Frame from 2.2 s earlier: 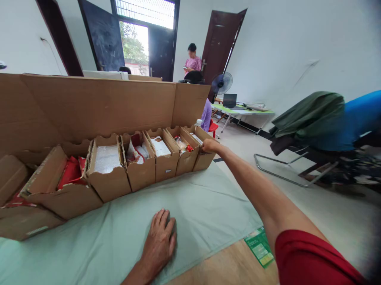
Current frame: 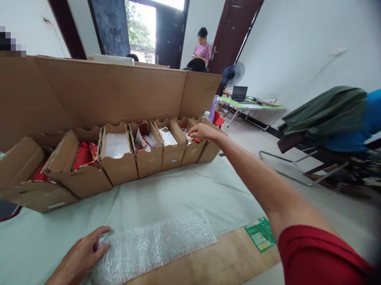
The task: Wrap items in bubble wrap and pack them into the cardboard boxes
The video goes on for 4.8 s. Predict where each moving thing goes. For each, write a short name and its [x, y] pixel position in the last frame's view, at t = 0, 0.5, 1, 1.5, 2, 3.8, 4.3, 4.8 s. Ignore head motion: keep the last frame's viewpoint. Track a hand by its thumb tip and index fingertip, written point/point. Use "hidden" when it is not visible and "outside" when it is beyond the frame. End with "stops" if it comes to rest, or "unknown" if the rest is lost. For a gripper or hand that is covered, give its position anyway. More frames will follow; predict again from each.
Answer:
clear bubble wrap sheet: hidden hidden [167, 205] [145, 241] [126, 266] [153, 234] stops
left hand: [107, 242]/[110, 232] [108, 242]/[111, 233] [130, 243]/[132, 214] [119, 254]/[124, 246] outside [147, 262]/[152, 242] stops
right hand: [190, 131]/[192, 135] [178, 125]/[180, 122] [185, 217]/[188, 218] [168, 262]/[166, 262] [137, 247]/[138, 227] unknown

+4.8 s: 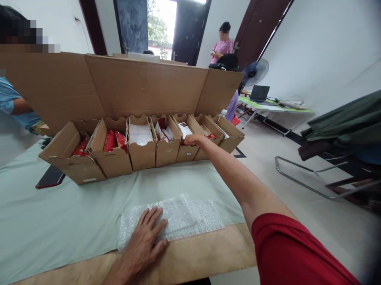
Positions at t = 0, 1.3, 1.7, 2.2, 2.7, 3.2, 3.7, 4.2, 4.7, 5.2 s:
clear bubble wrap sheet: hidden [156, 233] [162, 251] [171, 258] [173, 216] [173, 216] [173, 216] hidden hidden hidden
clear bubble wrap sheet: [165, 134] hidden hidden hidden hidden [170, 133] [163, 109] [162, 220] [160, 217] [166, 213]
left hand: [163, 238]/[168, 222] [132, 222]/[163, 210] [146, 252]/[154, 223] [158, 264]/[163, 230] [136, 222]/[145, 204] [168, 241]/[167, 225] [161, 239]/[163, 221] [135, 246]/[137, 233] [130, 237]/[128, 215] [158, 234]/[160, 220]
right hand: [175, 138]/[177, 134] [169, 237]/[168, 221] [183, 220]/[182, 210] [198, 244]/[195, 231] [208, 198]/[209, 188] [169, 129]/[168, 131] [183, 104]/[181, 105] [202, 212]/[194, 218] [196, 212]/[183, 201] [166, 153]/[163, 156]

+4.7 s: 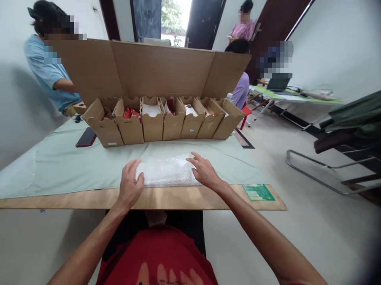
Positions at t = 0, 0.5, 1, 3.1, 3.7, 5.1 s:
clear bubble wrap sheet: [151, 110] [151, 110] [149, 105] [170, 172] [170, 172] hidden
clear bubble wrap sheet: hidden hidden hidden hidden [149, 140] [170, 172]
left hand: [146, 173]/[144, 161] [165, 182]/[167, 174] [167, 179]/[166, 172] [160, 180]/[162, 175] [139, 166]/[145, 161] [145, 172]/[143, 170]
right hand: [195, 168]/[185, 162] [173, 121]/[171, 125] [154, 112]/[152, 114] [129, 119]/[131, 120] [160, 135]/[154, 133] [193, 164]/[191, 166]

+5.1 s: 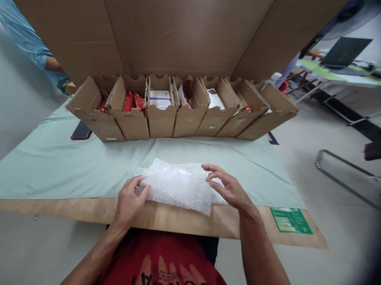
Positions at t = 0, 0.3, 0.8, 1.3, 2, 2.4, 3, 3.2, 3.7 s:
clear bubble wrap sheet: [177, 187] [182, 176] [182, 176] [182, 176] [182, 176] [182, 176] hidden hidden hidden
clear bubble wrap sheet: hidden hidden hidden hidden [152, 180] [183, 214] [189, 189] [179, 185] [176, 185]
left hand: [146, 186]/[144, 179] [149, 186]/[150, 171] [178, 195]/[177, 184] [180, 206]/[177, 182] [144, 180]/[155, 170] [178, 249]/[183, 219] [151, 198]/[155, 189] [149, 200]/[146, 184] [162, 169]/[160, 148]
right hand: [210, 182]/[207, 184] [215, 173]/[205, 171] [103, 98]/[104, 104] unknown

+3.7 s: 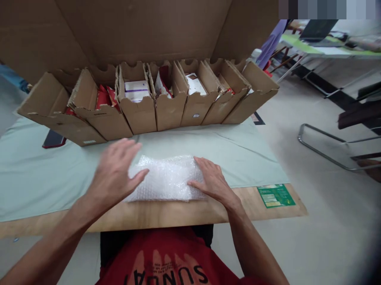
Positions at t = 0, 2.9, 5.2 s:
cardboard bin with Super Meal box: [255, 93] [255, 93] [194, 132]
right hand: [188, 179]/[191, 158] [226, 122]/[220, 114] [212, 137]/[212, 125]

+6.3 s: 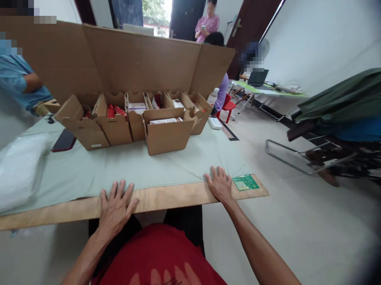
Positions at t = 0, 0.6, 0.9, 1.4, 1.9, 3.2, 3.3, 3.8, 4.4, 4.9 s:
clear bubble wrap sheet: [23, 168] [23, 168] [23, 168] [17, 166] hidden [156, 190] [156, 178] [161, 168] [160, 168] [158, 168]
cardboard bin with Super Meal box: [168, 132] [168, 132] [168, 132] [168, 132] [168, 132] [168, 132] [168, 132] [168, 131] [159, 130] [159, 130]
left hand: [134, 197]/[132, 184] [134, 198]/[132, 185] [117, 193]/[115, 182] [18, 181]/[7, 180] unknown
right hand: [207, 174]/[212, 167] [224, 163]/[228, 163] [229, 166]/[232, 164] [229, 164]/[232, 167] [228, 164]/[229, 162] [188, 171]/[187, 171] [189, 165]/[189, 164] [180, 142]/[181, 139] [187, 158]/[184, 155] [185, 168]/[182, 171]

